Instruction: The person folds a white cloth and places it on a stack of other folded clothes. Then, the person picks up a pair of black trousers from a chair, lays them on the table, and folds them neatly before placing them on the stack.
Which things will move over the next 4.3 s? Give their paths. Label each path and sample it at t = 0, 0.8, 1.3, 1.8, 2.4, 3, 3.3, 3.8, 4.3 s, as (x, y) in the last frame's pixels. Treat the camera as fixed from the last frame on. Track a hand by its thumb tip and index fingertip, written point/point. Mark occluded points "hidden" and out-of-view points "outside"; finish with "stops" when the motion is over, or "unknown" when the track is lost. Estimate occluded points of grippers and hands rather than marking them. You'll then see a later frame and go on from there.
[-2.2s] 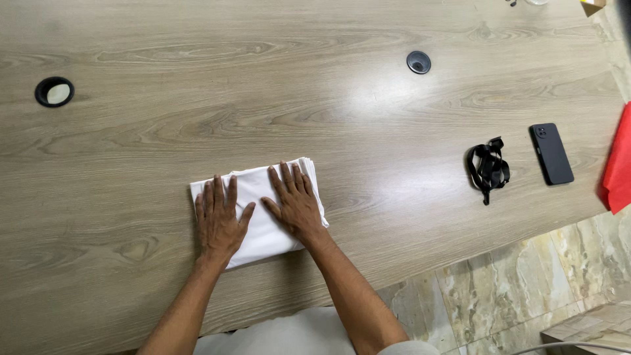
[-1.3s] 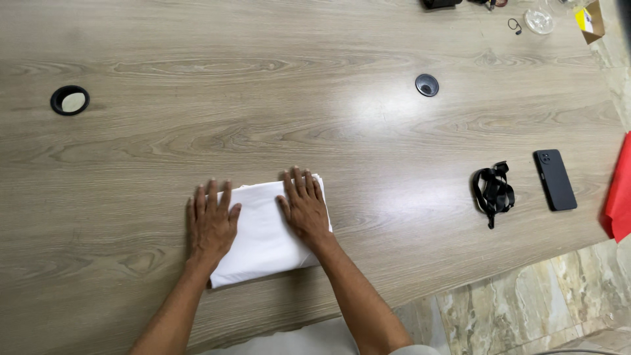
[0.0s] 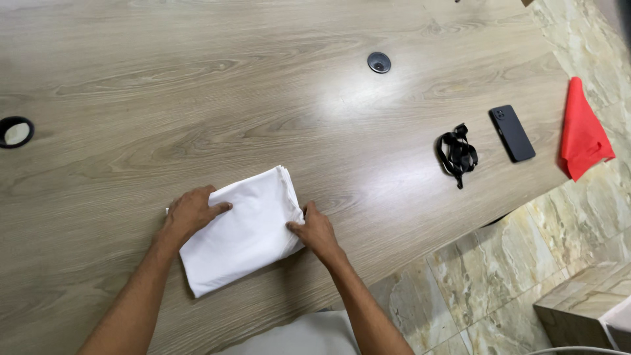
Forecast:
folded white cloth: (242, 230) (181, 224) (163, 281) outside outside outside outside hidden outside
left hand: (231, 207)/(215, 196) (156, 246)/(149, 248) (144, 306)/(124, 294) outside outside outside outside unknown
right hand: (287, 225)/(302, 212) (229, 222)/(239, 214) (193, 275)/(211, 243) outside/(98, 338) outside outside outside outside outside

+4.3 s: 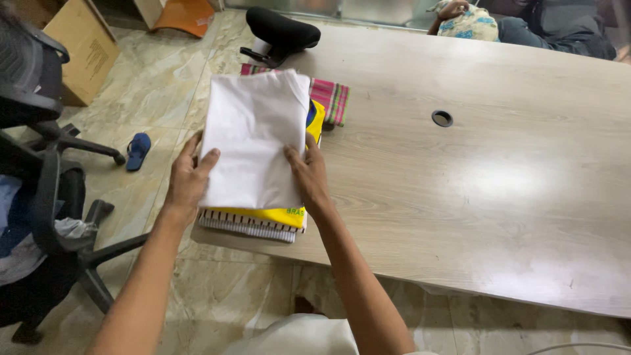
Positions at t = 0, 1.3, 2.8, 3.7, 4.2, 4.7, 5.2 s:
left hand: (217, 156)/(208, 136) (246, 135)/(241, 110) (247, 147)/(240, 124) (369, 202)/(371, 198) outside outside outside
right hand: (287, 150)/(293, 135) (250, 139)/(259, 117) (273, 149)/(296, 135) (394, 212)/(390, 210) outside outside outside

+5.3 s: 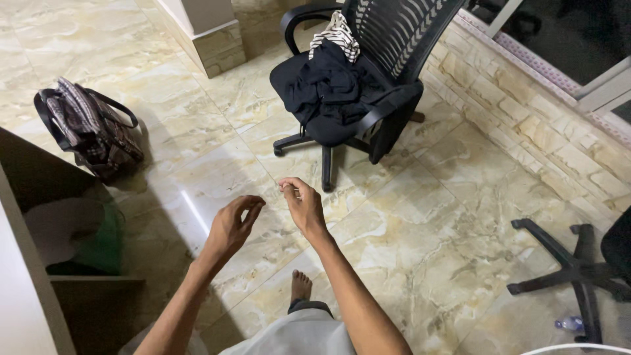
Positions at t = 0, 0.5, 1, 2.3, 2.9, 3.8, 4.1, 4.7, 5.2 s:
black trousers: (320, 83) (320, 83) (320, 83) (320, 83) (342, 80) (333, 74) (331, 57) (305, 46) (244, 67)
left hand: (259, 205)/(260, 199) (277, 106)/(280, 105) (311, 73)/(311, 76) (315, 65)/(317, 53) (312, 63)/(315, 55) (315, 70)/(317, 48) (318, 58)/(315, 50) outside (196, 19)/(198, 29)
right hand: (286, 184)/(281, 183) (311, 103)/(307, 104) (343, 79)/(341, 80) (357, 100)/(362, 96) (362, 93)/(375, 89) (325, 65)/(335, 72) (317, 36)/(316, 50) (311, 24)/(312, 33) (242, 15)/(250, 26)

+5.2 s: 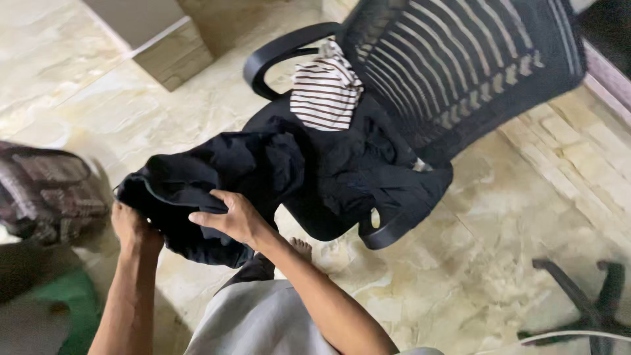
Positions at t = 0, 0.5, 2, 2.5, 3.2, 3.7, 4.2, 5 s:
black trousers: (217, 187) (216, 220) outside outside outside outside outside outside
left hand: (127, 185)/(135, 188) (171, 251)/(137, 223) outside outside outside outside outside outside
right hand: (192, 217)/(211, 191) (145, 265)/(148, 232) (128, 251)/(117, 251) outside outside outside outside (108, 326)/(108, 335)

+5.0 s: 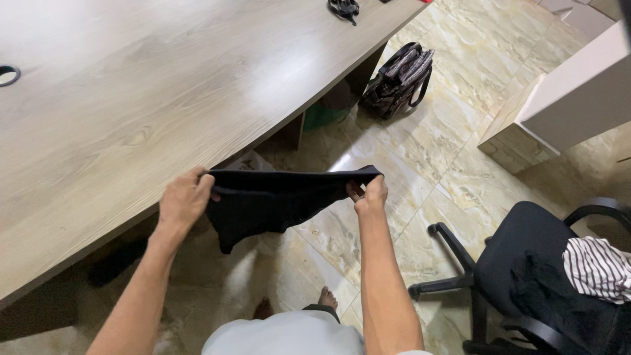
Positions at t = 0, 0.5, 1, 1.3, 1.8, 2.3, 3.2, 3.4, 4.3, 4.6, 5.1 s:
black trousers: (276, 199) (315, 200) (179, 125) (138, 172) (143, 172) (141, 172) (119, 169) (128, 166) (132, 179) (142, 163) (144, 173)
left hand: (208, 178)/(213, 181) (251, 213)/(252, 211) (49, 264)/(72, 255) (17, 311)/(44, 304) (51, 289)/(39, 299) (48, 297)/(25, 296) (221, 163)/(223, 150) (233, 166)/(233, 161) (251, 157)/(244, 160) (249, 142)/(244, 147) (212, 138)/(203, 128)
right hand: (380, 173)/(368, 173) (422, 139)/(422, 135) (39, 135)/(26, 124) (157, 199)/(147, 180) (190, 203)/(187, 180) (241, 182)/(242, 166) (291, 174)/(289, 166) (298, 180)/(296, 176) (323, 180)/(329, 185) (345, 148)/(351, 148) (298, 117)/(304, 92)

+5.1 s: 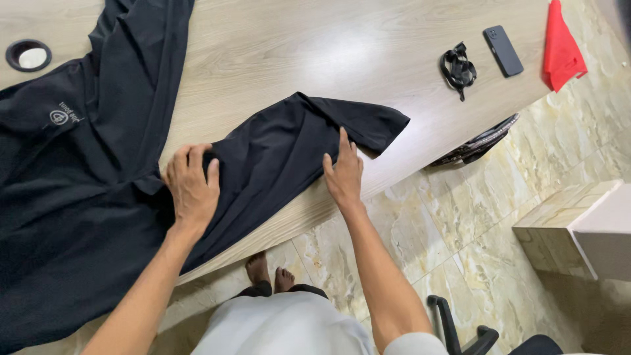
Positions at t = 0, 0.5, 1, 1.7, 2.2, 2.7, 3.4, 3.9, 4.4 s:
black trousers: (123, 187) (119, 198) (194, 182) (221, 180) (200, 167) (163, 184) (208, 176) (222, 176) (219, 183)
left hand: (219, 164)/(211, 148) (249, 199)/(242, 177) (250, 216)/(240, 191) (257, 222)/(208, 204) (210, 213)/(196, 213) (233, 181)/(202, 160) (291, 181)/(276, 155) (315, 187)/(293, 156) (312, 163)/(297, 138)
right hand: (327, 156)/(346, 129) (366, 157)/(372, 140) (426, 90)/(422, 94) (420, 122)/(426, 128) (431, 123)/(438, 120) (332, 158)/(335, 130) (424, 126)/(428, 116) (422, 109)/(426, 109) (358, 163)/(355, 139)

